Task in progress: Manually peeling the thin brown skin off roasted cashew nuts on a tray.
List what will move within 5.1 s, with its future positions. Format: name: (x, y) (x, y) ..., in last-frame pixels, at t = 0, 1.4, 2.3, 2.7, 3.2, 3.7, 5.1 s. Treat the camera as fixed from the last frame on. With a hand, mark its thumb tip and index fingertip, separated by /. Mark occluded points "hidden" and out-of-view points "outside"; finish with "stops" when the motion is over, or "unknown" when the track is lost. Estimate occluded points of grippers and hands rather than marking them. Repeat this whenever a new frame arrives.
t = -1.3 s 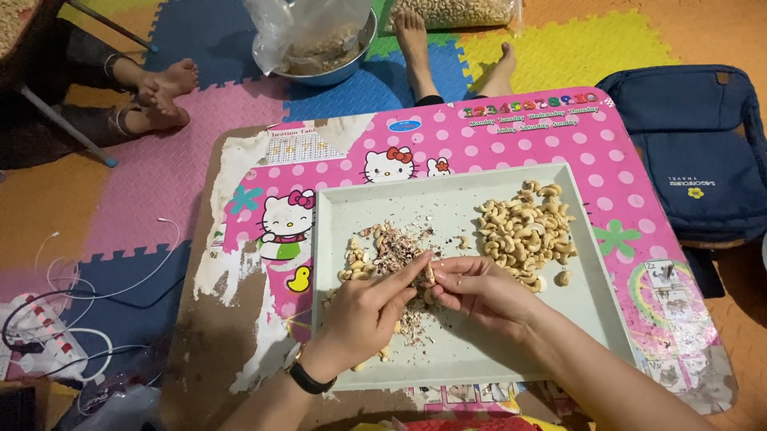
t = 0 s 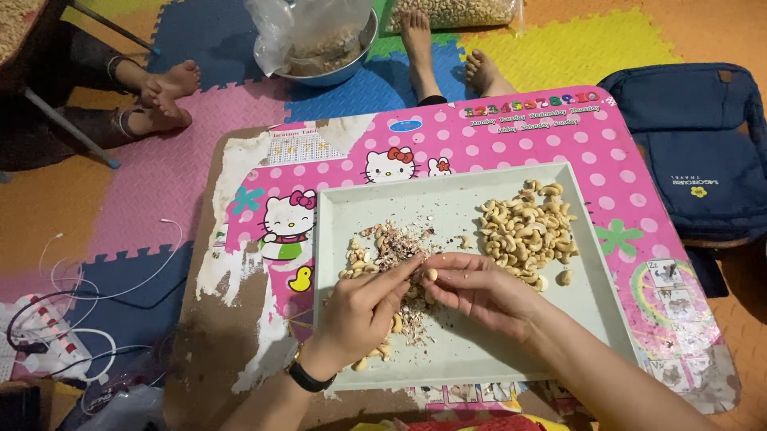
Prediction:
small dark peeling knife: hidden (391, 276) (390, 288) (404, 270) (389, 298) (388, 299) (333, 270)
cashew nut: (430, 274) (425, 279) (428, 279) (424, 280) (412, 290) hidden hidden
left hand: (400, 289)/(420, 254) (400, 284)/(424, 253) (387, 290)/(429, 258) (396, 282)/(406, 252) (415, 297)/(401, 303) (410, 295)/(390, 311) (352, 251)/(361, 252)
right hand: (443, 275)/(429, 263) (439, 281)/(428, 259) (438, 288)/(433, 258) (438, 289)/(430, 251) (424, 308)/(420, 265) (495, 260)/(481, 244) (383, 230)/(377, 229)

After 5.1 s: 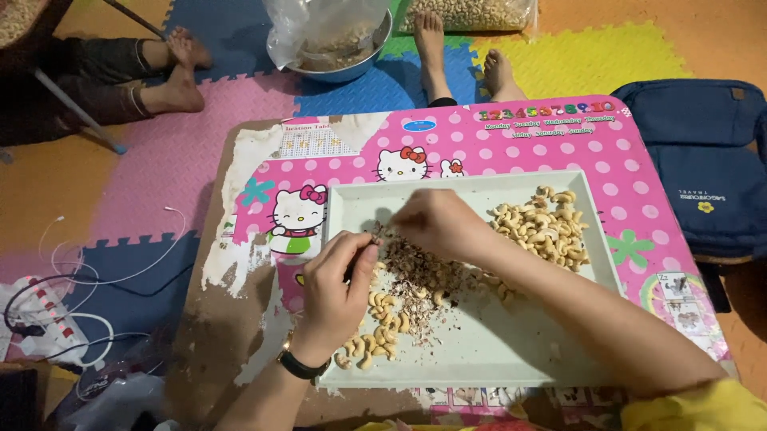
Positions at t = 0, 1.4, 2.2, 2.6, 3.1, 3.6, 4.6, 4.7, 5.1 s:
small dark peeling knife: (354, 262) (404, 281) (404, 280) (405, 280) (406, 279) (409, 279) (408, 287) (408, 288) (384, 280)
left hand: (374, 244)/(381, 246) (404, 281)/(442, 247) (408, 279)/(443, 248) (405, 280)/(443, 245) (405, 271)/(444, 246) (406, 276)/(443, 252) (421, 290)/(439, 254) (419, 290)/(439, 254) (398, 269)/(410, 233)
right hand: (400, 226)/(394, 225) (453, 272)/(440, 265) (450, 273)/(437, 266) (451, 275)/(438, 267) (452, 275)/(438, 266) (449, 280)/(437, 275) (452, 280)/(438, 264) (452, 281)/(439, 263) (528, 240)/(517, 223)

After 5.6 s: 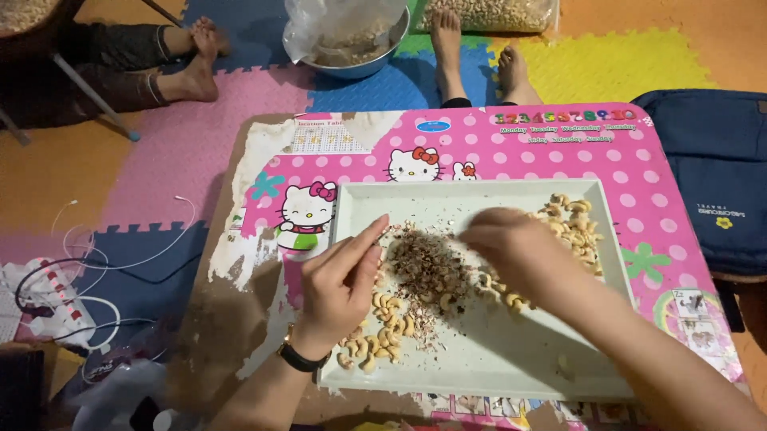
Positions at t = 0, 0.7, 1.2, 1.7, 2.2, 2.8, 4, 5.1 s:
small dark peeling knife: (357, 266) (354, 275) (386, 279) (413, 282) (417, 280) (423, 277) (418, 285) (336, 252)
left hand: (374, 245)/(388, 217) (372, 250)/(391, 222) (423, 281)/(442, 246) (419, 280)/(452, 250) (424, 282)/(453, 251) (416, 281)/(449, 248) (421, 283)/(447, 253) (355, 228)/(368, 200)
right hand: (472, 242)/(458, 241) (401, 241)/(394, 238) (462, 277)/(448, 262) (461, 276)/(449, 264) (460, 277)/(447, 264) (463, 274)/(447, 265) (461, 288)/(452, 269) (378, 244)/(363, 245)

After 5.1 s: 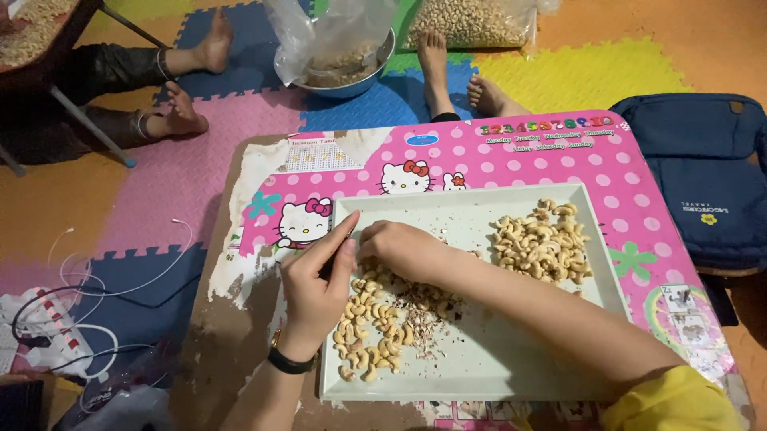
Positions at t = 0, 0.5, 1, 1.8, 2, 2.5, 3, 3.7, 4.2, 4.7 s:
small dark peeling knife: (330, 263) (364, 286) (408, 295) (409, 292) stops
cashew nut: hidden (421, 267) (446, 280) stops
left hand: (347, 239)/(359, 213) (391, 272)/(398, 238) (425, 295)/(442, 260) (407, 287)/(445, 265) (412, 286)/(445, 266) (417, 288)/(446, 265) (419, 295)/(448, 268) (414, 289)/(448, 266) stops
right hand: (371, 255)/(357, 256) (430, 272)/(417, 259) (454, 294)/(446, 270) (453, 295)/(442, 275) (455, 292)/(442, 273) (453, 294)/(441, 274) (452, 300)/(442, 274) stops

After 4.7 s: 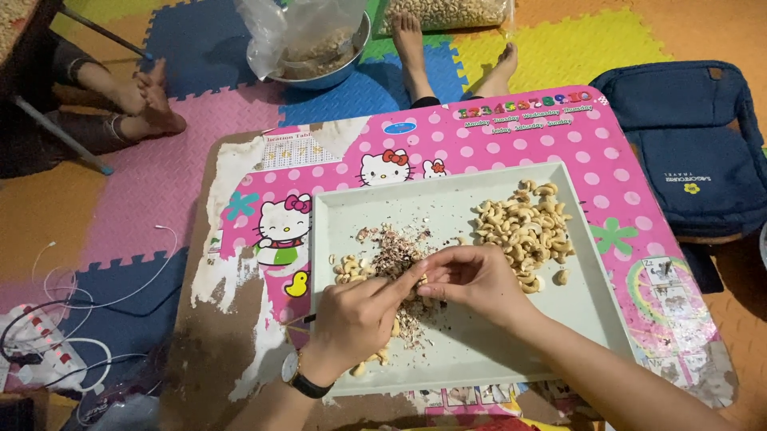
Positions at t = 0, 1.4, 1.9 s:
right hand: (425, 294)/(422, 269) (434, 278)/(426, 266) (433, 286)/(425, 278)

